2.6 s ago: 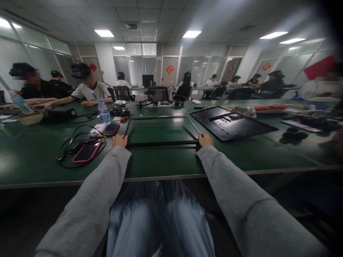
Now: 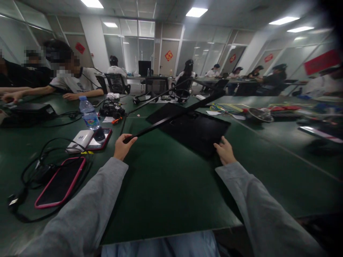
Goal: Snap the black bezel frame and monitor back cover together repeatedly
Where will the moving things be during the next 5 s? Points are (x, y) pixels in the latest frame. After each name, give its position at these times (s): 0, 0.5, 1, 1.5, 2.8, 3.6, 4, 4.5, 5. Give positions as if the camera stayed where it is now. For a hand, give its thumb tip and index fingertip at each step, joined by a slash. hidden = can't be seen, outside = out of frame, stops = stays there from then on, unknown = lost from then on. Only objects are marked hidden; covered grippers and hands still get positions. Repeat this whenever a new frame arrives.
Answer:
black bezel frame: (169, 109) (171, 124) (167, 127) stops
black monitor back cover: (189, 127) (170, 128) (166, 129) stops
left hand: (136, 138)/(131, 137) (139, 143)/(136, 139) (141, 145)/(138, 142) (142, 148)/(138, 145) (127, 138)/(123, 133) stops
right hand: (213, 143)/(219, 134) (223, 126)/(211, 130) (203, 133)/(205, 126) (204, 135)/(205, 130) stops

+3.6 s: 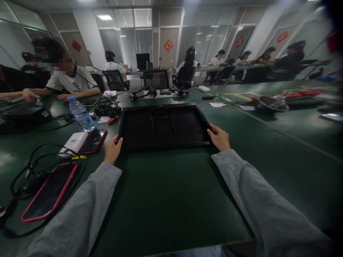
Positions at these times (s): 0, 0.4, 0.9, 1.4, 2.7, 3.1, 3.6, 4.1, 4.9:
left hand: (122, 138)/(120, 134) (121, 138)/(120, 135) (121, 139)/(120, 135) (122, 139)/(119, 134) (139, 147)/(138, 135) (134, 142)/(134, 133) (128, 140)/(120, 130) stops
right hand: (208, 130)/(209, 125) (208, 130)/(209, 125) (208, 131)/(208, 125) (208, 130)/(208, 126) (178, 143)/(170, 133) (179, 141)/(175, 130) (205, 129)/(209, 124) (206, 130)/(210, 125) (191, 133)/(197, 120)

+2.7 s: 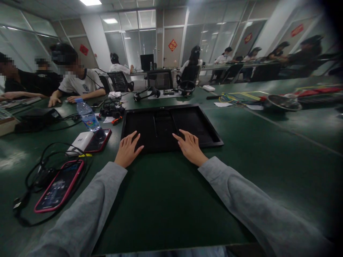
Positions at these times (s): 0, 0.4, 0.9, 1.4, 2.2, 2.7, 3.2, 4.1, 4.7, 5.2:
left hand: (142, 146)/(140, 135) (137, 142)/(137, 132) (131, 139)/(124, 130) (129, 140)/(123, 131) stops
right hand: (180, 143)/(172, 134) (181, 141)/(177, 130) (208, 130)/(213, 124) (209, 130)/(214, 125) (193, 134)/(200, 120) (193, 134)/(197, 121) (205, 129)/(215, 117) (206, 129)/(213, 124) stops

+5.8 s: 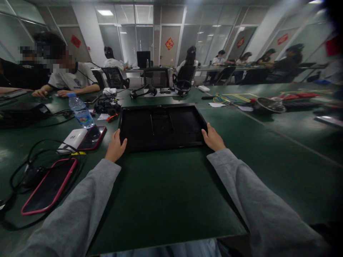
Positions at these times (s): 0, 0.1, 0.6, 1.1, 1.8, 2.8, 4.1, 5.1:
left hand: (126, 139)/(120, 129) (126, 139)/(121, 129) (123, 137)/(121, 129) (133, 141)/(134, 130) (135, 143)/(138, 138) (135, 143)/(139, 138) (135, 143)/(138, 138) (134, 143)/(136, 142)
right hand: (203, 129)/(208, 124) (203, 129)/(208, 124) (204, 130)/(207, 124) (195, 131)/(196, 122) (194, 132)/(192, 128) (196, 131)/(201, 121) (196, 131)/(200, 123) (197, 134)/(200, 126)

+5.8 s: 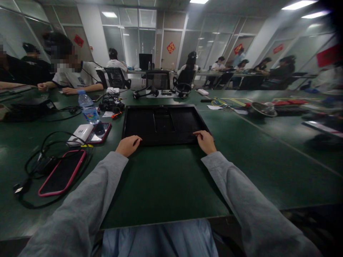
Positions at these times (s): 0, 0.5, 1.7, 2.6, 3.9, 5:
left hand: (139, 140)/(141, 141) (138, 141)/(137, 143) (138, 141)/(137, 143) (139, 141)/(137, 142) (138, 141)/(137, 143) (134, 139)/(133, 141)
right hand: (199, 135)/(193, 134) (196, 136)/(191, 136) (194, 137)/(189, 137) (194, 137)/(189, 137) (196, 136)/(190, 136) (203, 135)/(207, 131)

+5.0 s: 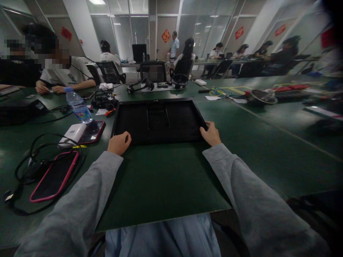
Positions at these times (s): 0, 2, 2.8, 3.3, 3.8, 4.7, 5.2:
black bezel frame: (158, 121) (238, 112) hidden hidden (180, 97) (164, 106) (167, 108)
black monitor back cover: (158, 121) (238, 111) (243, 113) (247, 114) stops
left hand: (129, 136)/(128, 138) (130, 136)/(128, 127) (132, 136)/(130, 128) (132, 136)/(131, 128) (122, 129)/(112, 122) (117, 126)/(113, 135) (118, 125)/(115, 135)
right hand: (200, 128)/(204, 123) (255, 137)/(276, 134) unknown

